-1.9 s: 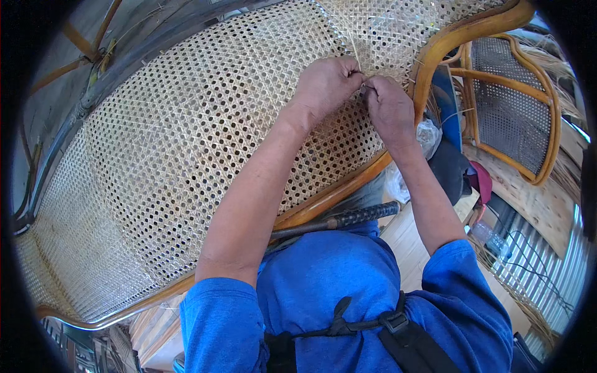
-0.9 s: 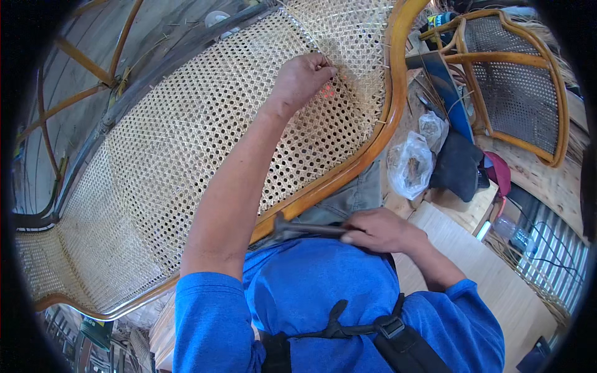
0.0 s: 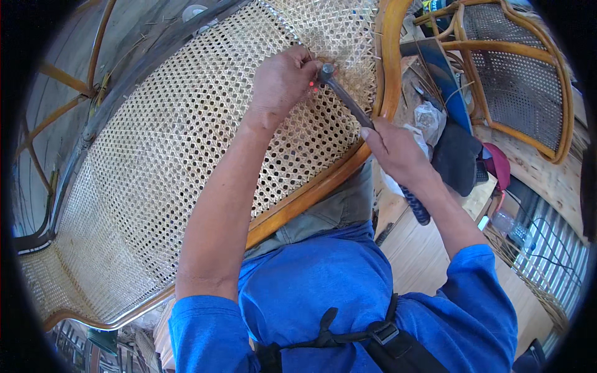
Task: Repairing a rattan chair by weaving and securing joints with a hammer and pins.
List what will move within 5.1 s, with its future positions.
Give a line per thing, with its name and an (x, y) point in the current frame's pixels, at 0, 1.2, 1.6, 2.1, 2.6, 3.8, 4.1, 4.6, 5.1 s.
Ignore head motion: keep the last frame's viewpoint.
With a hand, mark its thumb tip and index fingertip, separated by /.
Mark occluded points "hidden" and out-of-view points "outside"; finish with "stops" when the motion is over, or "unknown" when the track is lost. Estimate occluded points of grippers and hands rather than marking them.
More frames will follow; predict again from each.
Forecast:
hammer with black wrapped handle: (373, 132) (362, 160) (315, 227) stops
short rattan piece: hidden hidden (280, 140) (294, 138) hidden hidden hidden hidden hidden
small metal pin: hidden hidden hidden hidden (312, 130) (330, 66) stops
left hand: (320, 65)/(308, 70) (279, 46)/(279, 60) (207, 111)/(285, 99) (271, 115)/(289, 97) (303, 128)/(313, 139) (324, 56)/(317, 52) (322, 54)/(314, 53) (327, 54)/(320, 54) (318, 57)/(317, 55)
right hand: (367, 128)/(375, 134) (351, 173)/(364, 169) (331, 171)/(327, 161) (307, 139)/(305, 120) (322, 130)/(316, 126) (334, 67)/(336, 67) stops

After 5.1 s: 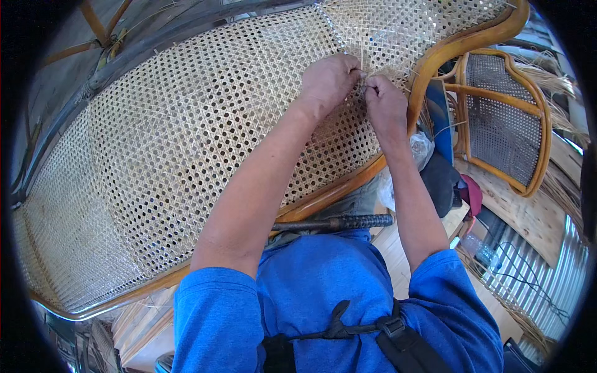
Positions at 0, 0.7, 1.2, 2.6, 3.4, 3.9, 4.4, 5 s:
hammer with black wrapped handle: (331, 223) (331, 223) (331, 223) (346, 229) (400, 157) (398, 149) (408, 149) (412, 139)
left hand: (358, 75)/(356, 73) (361, 81)/(354, 79) (359, 83)/(353, 81) (358, 75)/(344, 73) (354, 77)/(340, 75) (354, 76)/(341, 74) (357, 73)/(349, 72) (363, 72)/(350, 74)
right hand: (370, 86)/(370, 87) (371, 88)/(370, 82) (370, 94)/(367, 89) (346, 238)/(342, 221) (389, 163)/(394, 159) (389, 150)/(393, 156) (397, 155)/(407, 150) (405, 146)/(412, 144)

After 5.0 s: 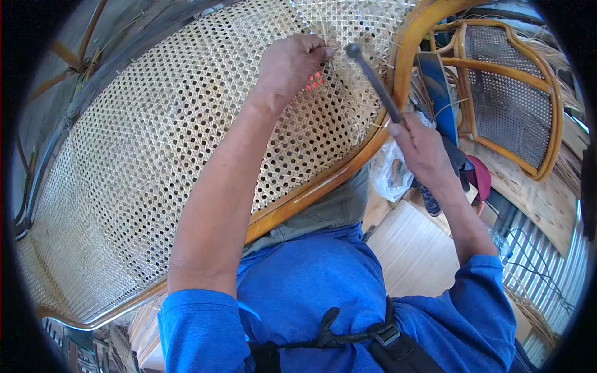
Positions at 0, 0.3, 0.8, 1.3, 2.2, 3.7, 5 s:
hammer with black wrapped handle: (399, 123) (389, 142) (390, 130) (388, 128) (380, 130) (307, 222) (307, 222)
black loop-handled shears: hidden hidden hidden hidden hidden (386, 239) (342, 214)
left hand: (333, 52)/(321, 56) (317, 50)/(308, 48) (340, 160)/(333, 158) (339, 160)/(335, 155) (340, 161)/(337, 156) (246, 168)/(243, 165) (224, 143)/(230, 139)
right hand: (391, 132)/(400, 128) (378, 147)/(386, 141) (379, 139)/(387, 134) (377, 134)/(387, 132) (373, 132)/(384, 129) (399, 188)/(398, 182) (348, 235)/(349, 229)

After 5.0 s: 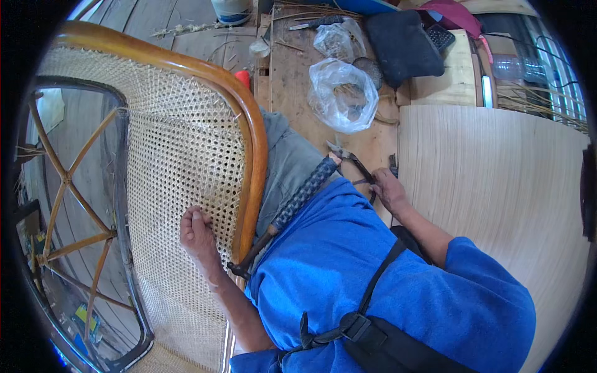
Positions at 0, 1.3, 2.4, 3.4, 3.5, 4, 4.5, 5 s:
small silver cutting tool: hidden hidden (396, 168) (211, 120) (209, 121) (205, 124) (196, 129) (208, 121)
black loop-handled shears: (359, 168) (361, 167) (361, 154) hidden hidden hidden hidden hidden
left hand: (195, 213)/(199, 207) (192, 214)/(196, 209) (197, 213)/(199, 207) (220, 148)/(205, 127) (220, 147)/(205, 127) (217, 140)/(204, 123) (216, 142)/(202, 123) (202, 142)/(198, 132)
right hand: (378, 183)/(376, 177) (372, 172)/(374, 163) (395, 174)/(392, 174) (219, 122)/(231, 131) (216, 122)/(226, 133) (210, 123)/(216, 135) (198, 126)/(201, 134) (212, 127)/(222, 134)

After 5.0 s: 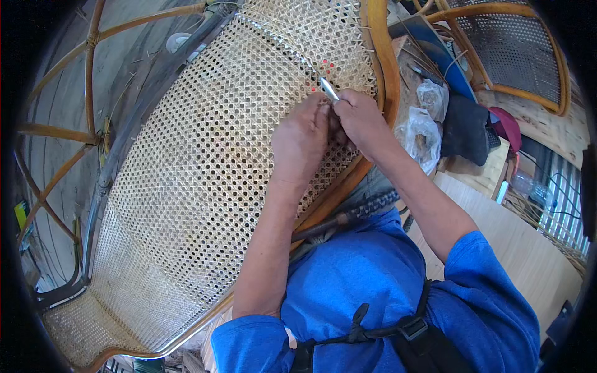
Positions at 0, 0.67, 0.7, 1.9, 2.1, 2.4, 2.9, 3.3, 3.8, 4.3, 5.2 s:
small silver cutting tool: (330, 91) (336, 92) (335, 91) (336, 86) (335, 86) (337, 91) (330, 86) (334, 84) (331, 88) (332, 87) (451, 162)
left hand: (323, 107)/(318, 94) (338, 96)/(354, 109) (337, 96)/(354, 108) (338, 98)/(349, 99) (333, 101)/(341, 97) (304, 100)/(314, 96) (313, 55)/(306, 59) (318, 63)/(306, 64) (313, 64)/(301, 65) (310, 67)/(302, 64) (293, 67)/(283, 66)
right hand: (334, 99)/(332, 111) (352, 100)/(348, 92) (350, 100)/(347, 93) (347, 87)/(348, 90) (343, 88)/(345, 88) (344, 96)/(344, 92) (344, 92)/(344, 90) (344, 83)/(347, 86) (336, 97)/(343, 90) (335, 93)/(343, 95) (443, 172)/(442, 167)

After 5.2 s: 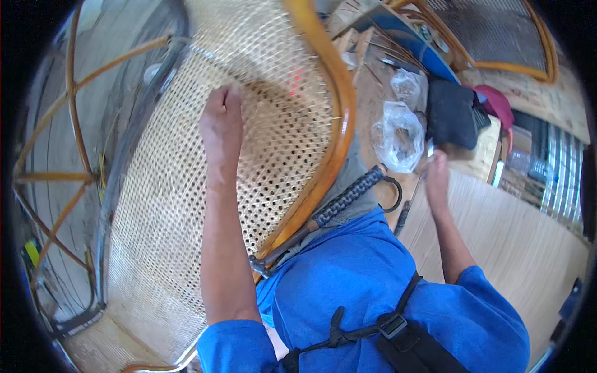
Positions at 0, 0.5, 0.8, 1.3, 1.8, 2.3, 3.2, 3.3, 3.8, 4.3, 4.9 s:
flat knife with black wrapped handle: (402, 217) (402, 217) (402, 217) (402, 217) (402, 217) (402, 217) (390, 230) (390, 229) (424, 199) (421, 201) (430, 171)
left hand: (242, 92)/(235, 92) (189, 111)/(185, 103) (124, 164)/(127, 165) (148, 192)/(143, 192) (153, 187)/(148, 186) (156, 191)/(151, 188) (155, 198)/(151, 195) stops
right hand: (424, 161)/(422, 155) (407, 194)/(406, 192) (411, 184)/(409, 176) (415, 180)/(414, 177) (409, 192)/(408, 189) (409, 195)/(410, 187) (389, 231)/(394, 229) (391, 231)/(393, 229) (428, 190)/(423, 187) (417, 196)/(413, 196) (439, 181)/(439, 175)

